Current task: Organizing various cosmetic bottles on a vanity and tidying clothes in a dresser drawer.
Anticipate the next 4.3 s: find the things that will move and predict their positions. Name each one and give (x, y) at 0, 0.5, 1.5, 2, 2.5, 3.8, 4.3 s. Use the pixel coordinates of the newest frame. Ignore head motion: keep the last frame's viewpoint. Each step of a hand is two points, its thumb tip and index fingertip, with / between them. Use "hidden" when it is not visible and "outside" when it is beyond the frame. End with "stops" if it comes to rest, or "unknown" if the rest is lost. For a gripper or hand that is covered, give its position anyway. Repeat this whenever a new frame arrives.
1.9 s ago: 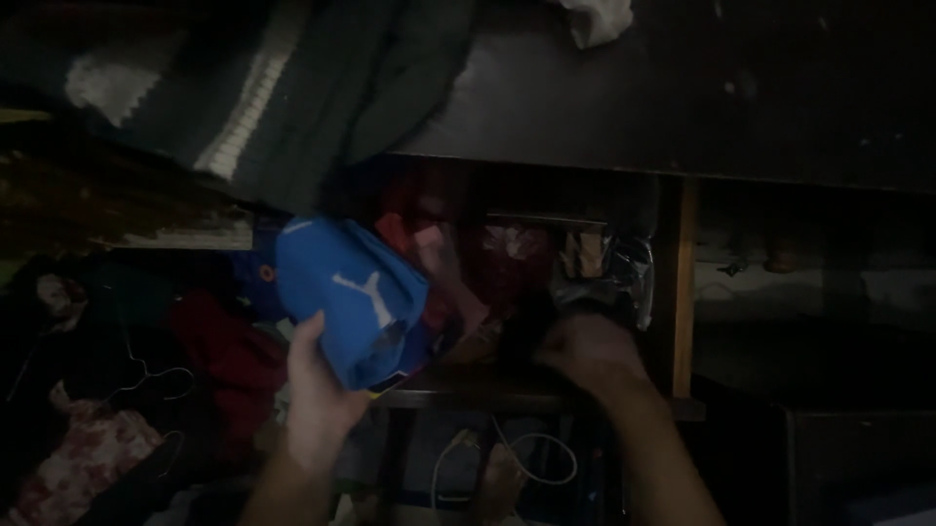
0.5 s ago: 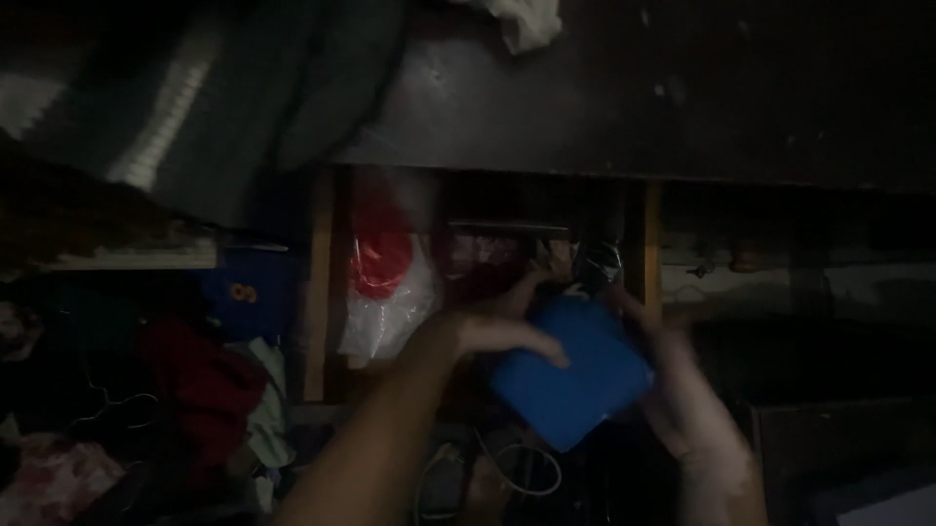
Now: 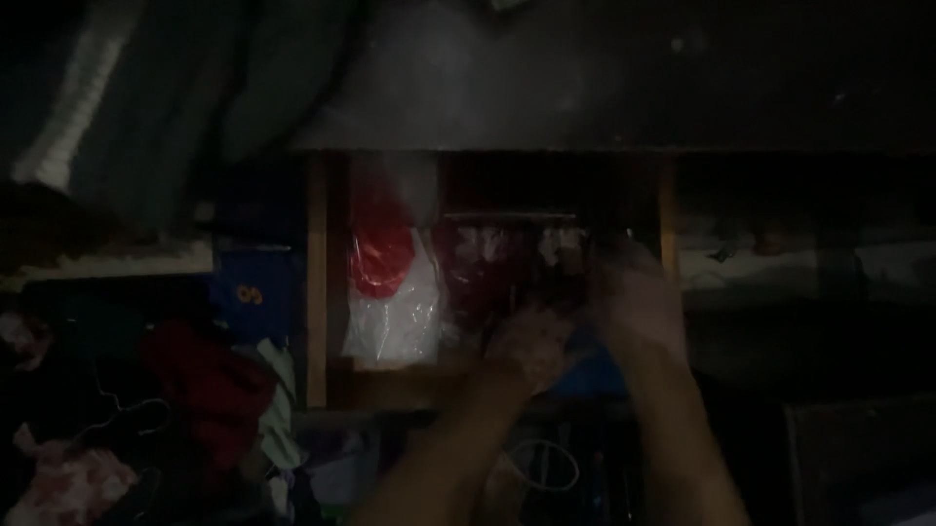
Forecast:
folded blue sports garment: (585, 365) (511, 223) stops
pink garment in plastic bag: hidden hidden outside outside hidden (396, 247) (403, 231)
left hand: (569, 330)/(562, 291) (479, 296)/(492, 235) unknown
right hand: (583, 295)/(598, 286) (592, 267)/(590, 238) unknown

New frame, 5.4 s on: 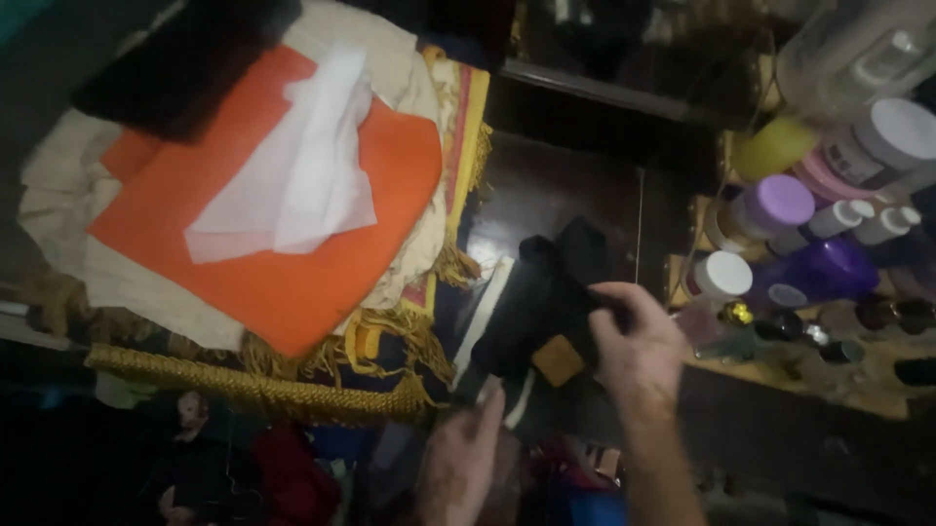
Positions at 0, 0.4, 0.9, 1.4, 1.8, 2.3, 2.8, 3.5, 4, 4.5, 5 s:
black garment with tan label: (544, 307) (594, 320) (637, 305) (651, 369) (574, 470) (562, 467) (562, 450) (562, 459) stops
green and white striped knit garment: (490, 358) (490, 358) (490, 358) (490, 358) (490, 358) (490, 358) (490, 358) (490, 358) (490, 462) (513, 462) (515, 486)
left hand: (489, 388)/(485, 418) (604, 411)/(489, 304) (619, 288)/(601, 228) (603, 396)/(654, 345) (425, 485)/(475, 451) (511, 468)/(510, 450) (542, 464)/(552, 440) (508, 436)/(504, 429) outside/(459, 519) (480, 454)/(464, 428) (511, 475)/(514, 461)
right hand: (592, 316)/(596, 293) (680, 309)/(683, 284) (640, 429)/(706, 322) (566, 525)/(626, 385) outside/(550, 515) (544, 503)/(567, 475) (590, 463)/(583, 449) (558, 435)/(564, 445) (525, 451)/(559, 417) (533, 480)/(532, 466) outside/(527, 508)

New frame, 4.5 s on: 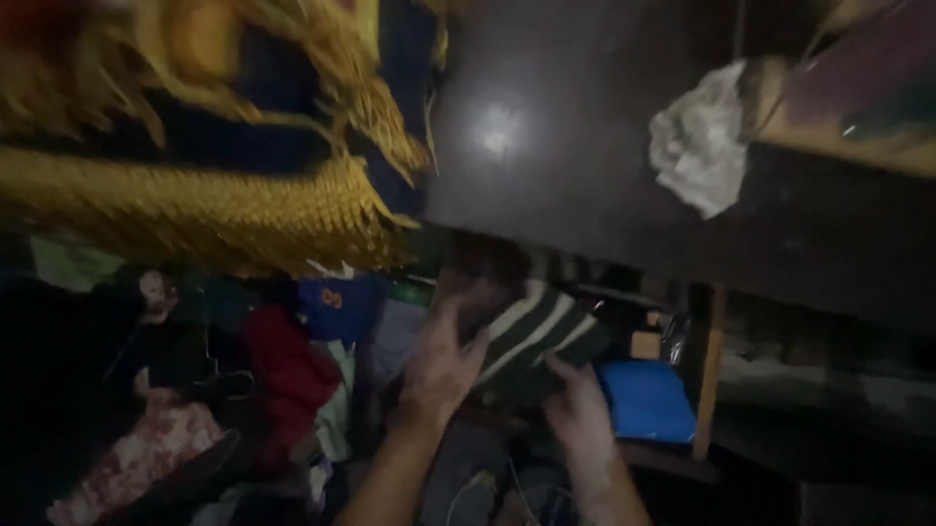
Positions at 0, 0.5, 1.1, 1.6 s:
green and white striped knit garment: (529, 343) (532, 371) (518, 363) (518, 363)
left hand: (486, 335)/(466, 306) (527, 359)/(530, 344) (469, 392)/(474, 436) (402, 352)/(461, 384)
right hand: (554, 363)/(551, 350) (545, 413)/(546, 394) (617, 407)/(610, 416) (620, 404)/(619, 423)

